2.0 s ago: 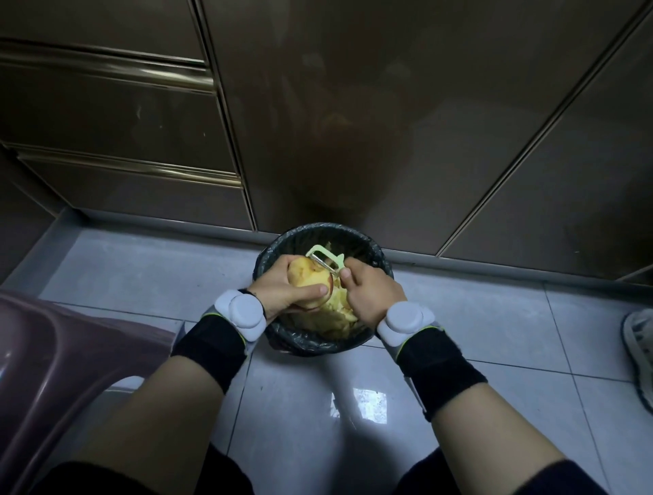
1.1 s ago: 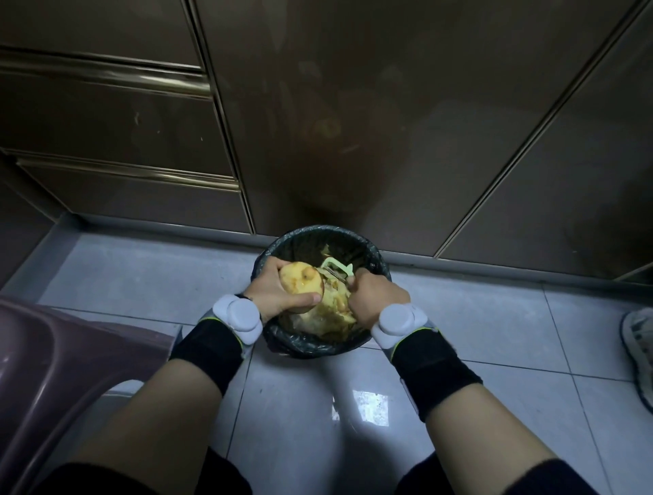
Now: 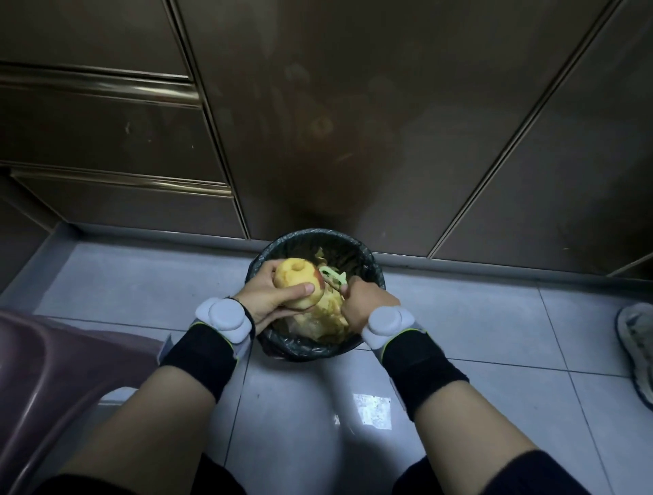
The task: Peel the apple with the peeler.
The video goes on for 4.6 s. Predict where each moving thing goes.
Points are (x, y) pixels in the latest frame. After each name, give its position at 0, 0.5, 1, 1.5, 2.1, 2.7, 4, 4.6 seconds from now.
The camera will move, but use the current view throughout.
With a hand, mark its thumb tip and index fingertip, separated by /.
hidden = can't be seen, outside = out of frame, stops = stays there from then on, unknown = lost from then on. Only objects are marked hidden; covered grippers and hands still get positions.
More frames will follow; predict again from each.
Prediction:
light green peeler: (336, 278) (306, 263) (325, 255) (324, 258) (313, 260) (337, 274) (312, 266) (315, 264)
left hand: (315, 293)/(298, 268) (318, 307)/(299, 275) (327, 309)/(308, 274) (290, 254)/(300, 269) (282, 246)/(303, 265) (296, 253)/(310, 269) (289, 253)/(304, 268) (287, 251)/(303, 270)
right hand: (347, 292)/(350, 290) (304, 287)/(314, 281) (326, 273)/(341, 278) (327, 281)/(333, 278) (322, 269)/(327, 285) (346, 292)/(342, 299) (324, 275)/(330, 287) (325, 275)/(331, 288)

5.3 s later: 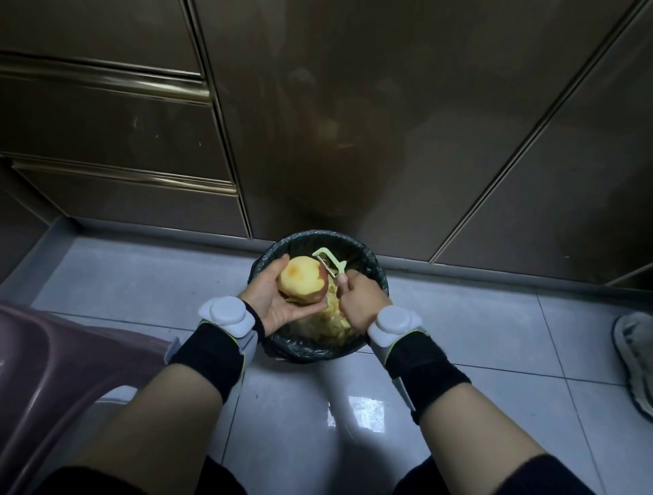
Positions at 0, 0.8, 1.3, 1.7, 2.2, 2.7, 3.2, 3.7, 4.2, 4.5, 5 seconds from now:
light green peeler: (333, 263) (338, 289) (321, 263) (335, 267) (332, 256) (332, 254) (324, 255) (327, 259) (340, 281) (337, 264) (326, 265)
right hand: (339, 274)/(342, 290) (344, 304)/(344, 310) (334, 273)/(338, 288) (343, 277)/(346, 293) (338, 268)/(339, 288) (338, 266)/(344, 280) (339, 274)/(339, 278) (340, 271)/(345, 281) (346, 300)/(347, 301) (346, 274)/(353, 284) (337, 274)/(341, 286)

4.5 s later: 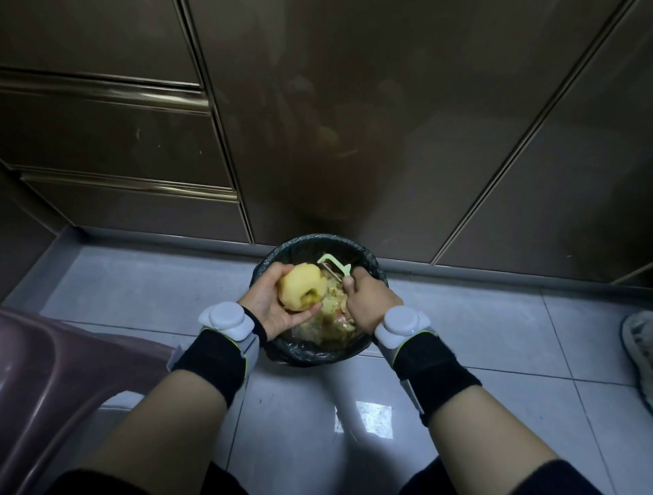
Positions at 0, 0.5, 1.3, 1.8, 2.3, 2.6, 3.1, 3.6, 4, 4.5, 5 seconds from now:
light green peeler: (337, 267) (326, 268) (341, 278) (323, 264) (309, 275) (317, 264) (335, 279) (338, 281) (340, 280) (337, 280) (306, 271)
left hand: (298, 268)/(310, 273) (299, 257)/(315, 279) (308, 258)/(322, 278) (290, 249)/(309, 271) (295, 254)/(309, 274) (297, 256)/(308, 274) (302, 261)/(308, 280) (290, 258)/(295, 278) (286, 256)/(291, 277) (287, 253)/(292, 275) (292, 258)/(307, 274)
right hand: (346, 276)/(353, 287) (337, 277)/(341, 289) (349, 296)/(348, 300) (331, 276)/(338, 287) (326, 281)/(327, 285) (331, 274)/(333, 278) (345, 293)/(341, 294) (350, 294)/(355, 291) (351, 292)/(352, 294) (348, 285)/(353, 288) (322, 276)/(324, 278)

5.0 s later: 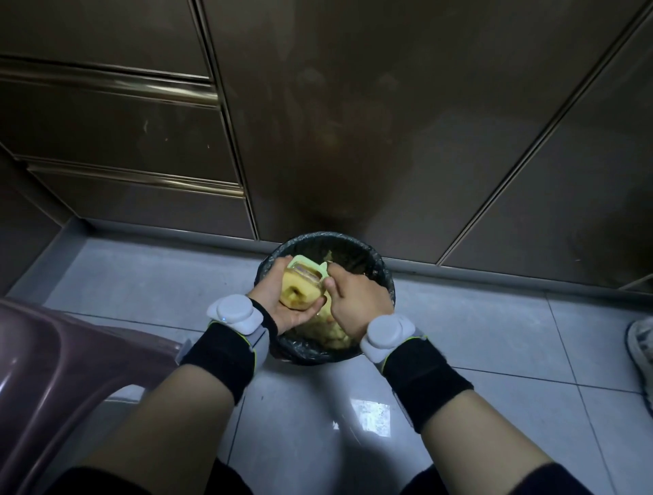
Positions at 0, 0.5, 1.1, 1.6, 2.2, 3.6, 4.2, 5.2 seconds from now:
light green peeler: (312, 269) (329, 260) (341, 268) (335, 261) (316, 270) (337, 266) (339, 262) (342, 286)
left hand: (299, 256)/(313, 272) (296, 250)/(312, 273) (300, 252)/(310, 268) (303, 252)/(310, 265) (289, 251)/(303, 269) (299, 249)/(326, 272) (300, 253)/(322, 278) (299, 256)/(311, 277)
right hand: (328, 275)/(331, 277) (342, 272)/(346, 281) (348, 279)/(354, 288) (343, 271)/(348, 286) (327, 278)/(335, 288) (339, 277)/(346, 285) (341, 273)/(348, 287) (349, 293)/(354, 297)

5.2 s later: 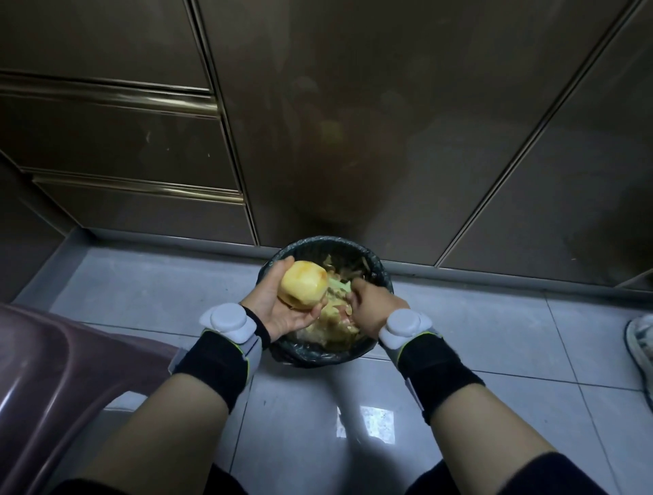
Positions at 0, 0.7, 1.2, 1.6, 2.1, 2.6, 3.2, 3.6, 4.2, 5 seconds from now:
light green peeler: (342, 288) (335, 291) (344, 273) (346, 288) (317, 268) (346, 282) (320, 270) (344, 276) (317, 269) (341, 263)
left hand: (298, 259)/(311, 280) (298, 260)/(307, 274) (293, 259)/(308, 277) (293, 251)/(306, 270) (295, 254)/(308, 272) (304, 258)/(314, 280) (300, 259)/(314, 273) (298, 259)/(308, 275) (296, 253)/(317, 273) (303, 256)/(315, 264)
right hand: (348, 295)/(353, 299) (340, 292)/(345, 295) (351, 280)/(360, 286) (354, 293)/(365, 295) (328, 276)/(337, 283) (354, 296)/(356, 296) (335, 277)/(340, 280) (356, 282)/(360, 287) (332, 276)/(337, 282) (348, 273)/(355, 284)

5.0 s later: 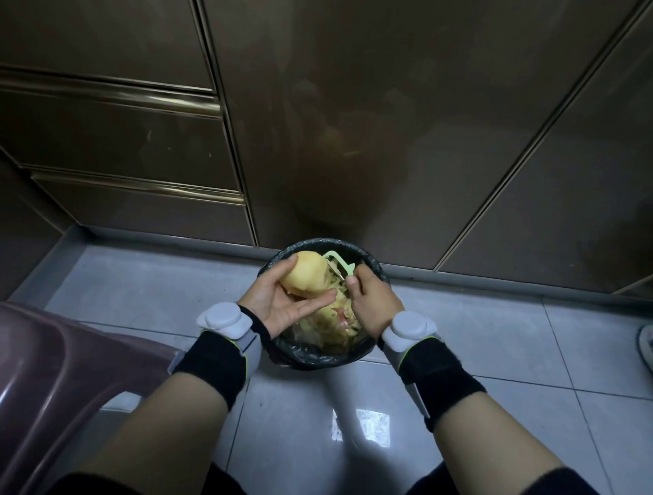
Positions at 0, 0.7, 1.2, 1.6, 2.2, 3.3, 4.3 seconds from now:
peeled yellow apple: (305, 275) (309, 284) (310, 286) (304, 292) stops
light green peeler: (341, 265) (339, 257) (347, 288) (353, 298) (346, 299) (314, 277) (350, 289)
right hand: (348, 276)/(354, 287) (348, 267)/(352, 281) (352, 305)/(355, 305) (364, 314)/(373, 297) (357, 310)/(365, 297) (325, 288)/(329, 290) (358, 302)/(367, 301)

